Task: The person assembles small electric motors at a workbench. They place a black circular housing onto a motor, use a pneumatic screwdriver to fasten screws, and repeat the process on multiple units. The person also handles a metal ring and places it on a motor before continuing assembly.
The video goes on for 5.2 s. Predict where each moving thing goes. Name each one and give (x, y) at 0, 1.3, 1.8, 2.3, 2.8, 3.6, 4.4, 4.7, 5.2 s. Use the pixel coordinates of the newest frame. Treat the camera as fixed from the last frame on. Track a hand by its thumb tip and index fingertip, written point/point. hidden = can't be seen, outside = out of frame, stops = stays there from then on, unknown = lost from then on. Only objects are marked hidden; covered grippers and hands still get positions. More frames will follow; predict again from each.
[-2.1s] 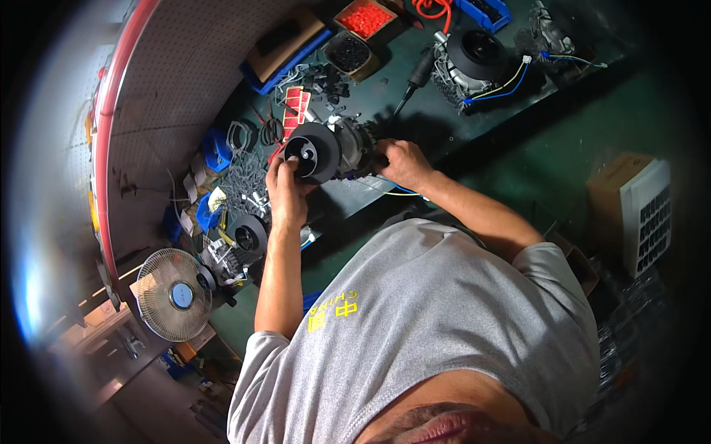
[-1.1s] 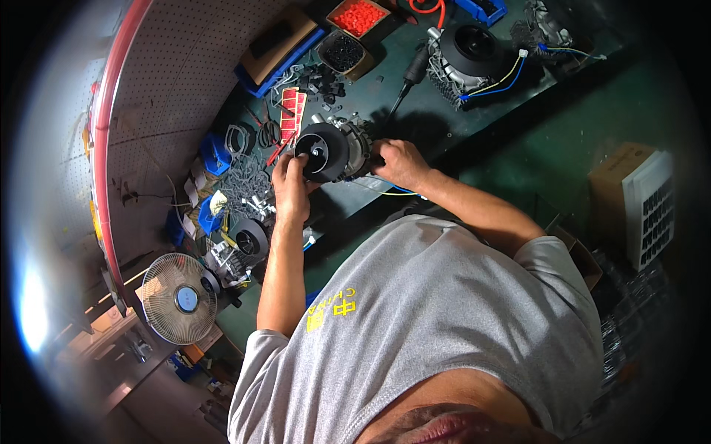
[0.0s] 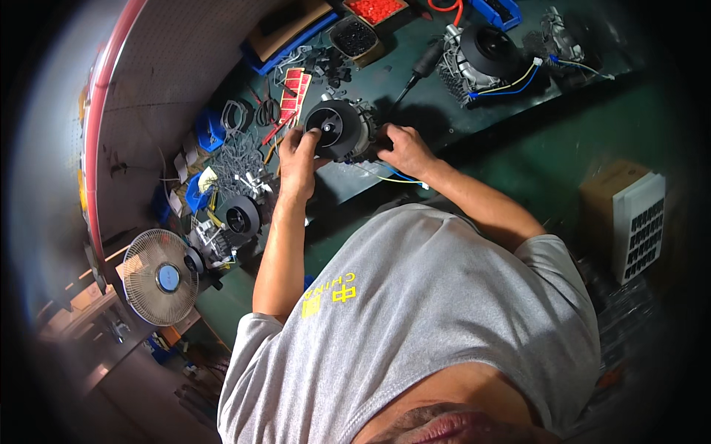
motor assembly with black impeller: (345, 130) (354, 128) (357, 122) (357, 125) (350, 124) (339, 129) (337, 136) (342, 141) (335, 141)
black pneumatic screwdriver with red hose: (427, 61) (427, 61) (427, 61) (427, 61) (427, 61) (427, 61) (427, 61) (420, 62) (409, 24)
left hand: (316, 129)/(316, 124) (332, 143)/(327, 132) (337, 122)/(333, 114) (338, 125)/(335, 118) (347, 125)/(312, 113) (293, 127)/(302, 92) (388, 70)/(385, 60) (420, 78)/(408, 52) (410, 39)/(398, 30)
right hand: (378, 148)/(381, 136) (381, 138)/(386, 110) (378, 132)/(374, 111) (374, 135)/(368, 116) (364, 141)/(374, 103) (347, 142)/(358, 106) (352, 153)/(363, 111) (350, 158)/(361, 114) (350, 159)/(361, 114)

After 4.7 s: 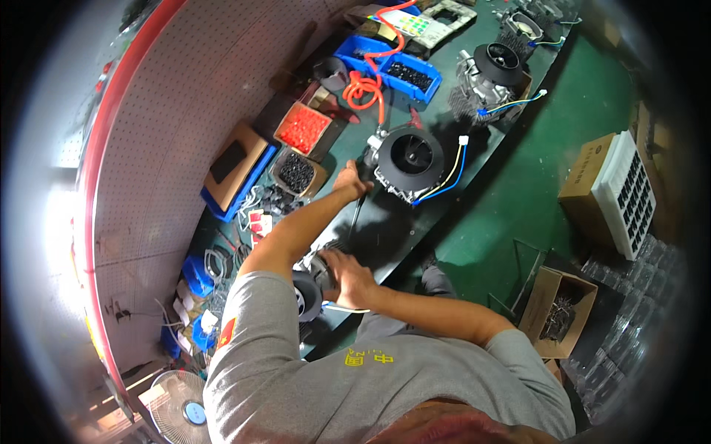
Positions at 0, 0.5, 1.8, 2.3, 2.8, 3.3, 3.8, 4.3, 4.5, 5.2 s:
black pneumatic screwdriver with red hose: (366, 169) (342, 136) (142, 277) (196, 281) (207, 289) (206, 289) (216, 287) (221, 286) (226, 284) (166, 340)
left hand: (371, 185)/(353, 161) (348, 152)/(335, 144) (182, 262)/(168, 234) (227, 252)/(211, 233) (227, 260)/(212, 248) (228, 267)/(210, 255) (240, 278)/(216, 265) (246, 278)/(214, 269) (254, 273)/(226, 262) (192, 299)/(170, 289)
right hand: (325, 296)/(323, 253) (326, 297)/(322, 253) (323, 281)/(324, 238) (324, 288)/(321, 238) (326, 293)/(322, 242) (325, 293)/(322, 244) (321, 247)/(313, 247) (319, 250)/(315, 250) (323, 253)/(314, 248) (352, 250)/(348, 238)

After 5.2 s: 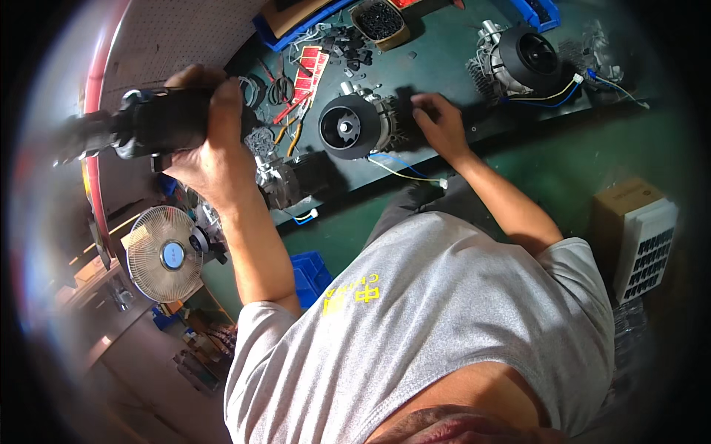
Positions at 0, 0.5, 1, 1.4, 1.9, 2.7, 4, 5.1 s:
motor assembly with black impeller: (361, 125) (364, 128) (365, 128) (364, 126) (364, 128) (372, 125) (387, 135) (374, 122)
black pneumatic screwdriver with red hose: (172, 120) (244, 151) (254, 136) (257, 137) (281, 144) (294, 137) (332, 110) (280, 55)
left hand: (229, 86)/(202, 70) (280, 157)/(264, 140) (282, 143)/(270, 132) (286, 140)/(273, 128) (314, 150)/(302, 142) (340, 141)/(322, 121) (385, 127)/(378, 109) (271, 86)/(248, 68)
right hand: (414, 114)/(414, 100) (402, 136)/(405, 125) (407, 132)/(409, 124) (405, 133)/(408, 124) (403, 135)/(406, 126) (402, 136)/(404, 127) (401, 137)/(405, 128) (405, 127)/(406, 100)

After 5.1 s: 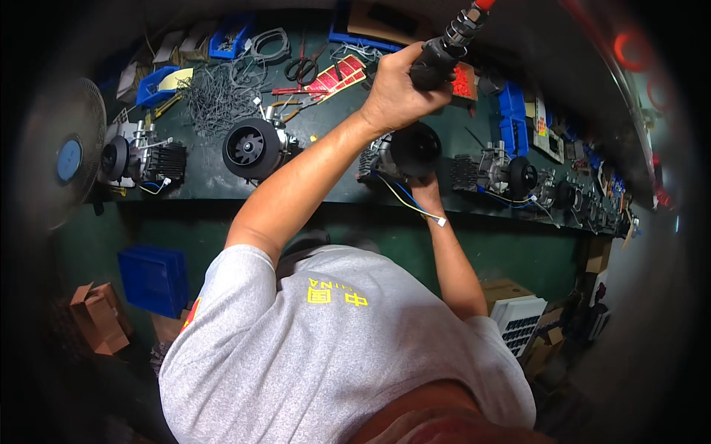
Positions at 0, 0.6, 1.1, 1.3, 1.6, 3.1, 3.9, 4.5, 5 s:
motor assembly with black impeller: (402, 154) (403, 155) (400, 153) (399, 153) (389, 151) (385, 144) (383, 150) (389, 147) (389, 148)
black pneumatic screwdriver with red hose: (431, 65) (450, 78) (448, 66) (445, 52) (397, 97) (423, 128) (379, 116) (407, 122) (407, 122)
left hand: (449, 87)/(450, 61) (453, 104)/(462, 83) (463, 94)/(474, 67) (448, 74)/(455, 57) (393, 109)/(399, 98) (442, 113)/(419, 69) (367, 126)/(375, 105) (415, 152)/(399, 110) (389, 149)/(434, 151)
right hand: (403, 171)/(413, 152) (403, 171)/(412, 153) (400, 170)/(412, 150) (397, 173)/(411, 150) (389, 171)/(410, 145) stops

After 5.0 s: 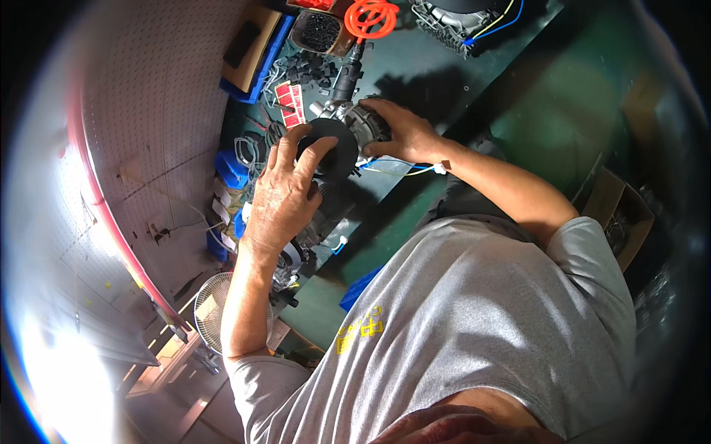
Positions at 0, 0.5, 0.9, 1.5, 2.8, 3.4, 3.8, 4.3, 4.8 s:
black pneumatic screwdriver with red hose: (348, 79) (348, 79) (348, 79) (348, 79) (332, 70) (257, 102) (125, 160) (203, 164) (218, 155)
left hand: (308, 190)/(330, 140) (279, 132)/(263, 130) (283, 138)/(265, 129) (290, 125)/(285, 110) (341, 85)/(326, 65) (267, 114)/(255, 91) (168, 114)/(152, 105) (234, 119)/(223, 110) (246, 116)/(235, 107)

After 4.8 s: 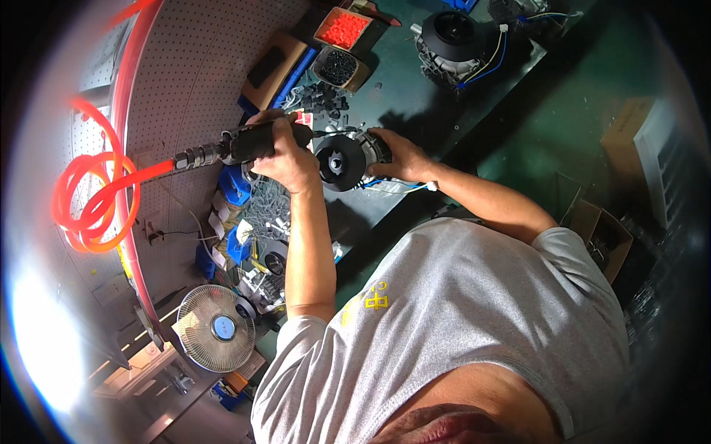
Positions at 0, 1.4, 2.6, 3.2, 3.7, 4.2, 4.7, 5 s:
motor assembly with black impeller: (350, 159) (351, 167) (355, 153) (358, 153) (356, 152) (365, 150) stops
black pneumatic screwdriver with red hose: (262, 140) (226, 181) (278, 214) (298, 198) (293, 196) (313, 185) stops
left hand: (282, 120)/(274, 112) (235, 163)/(227, 159) (288, 205)/(278, 199) (313, 195)/(297, 187) (309, 188)/(299, 187) (336, 181)/(315, 165) (335, 173)/(316, 163) (334, 176)/(314, 164)

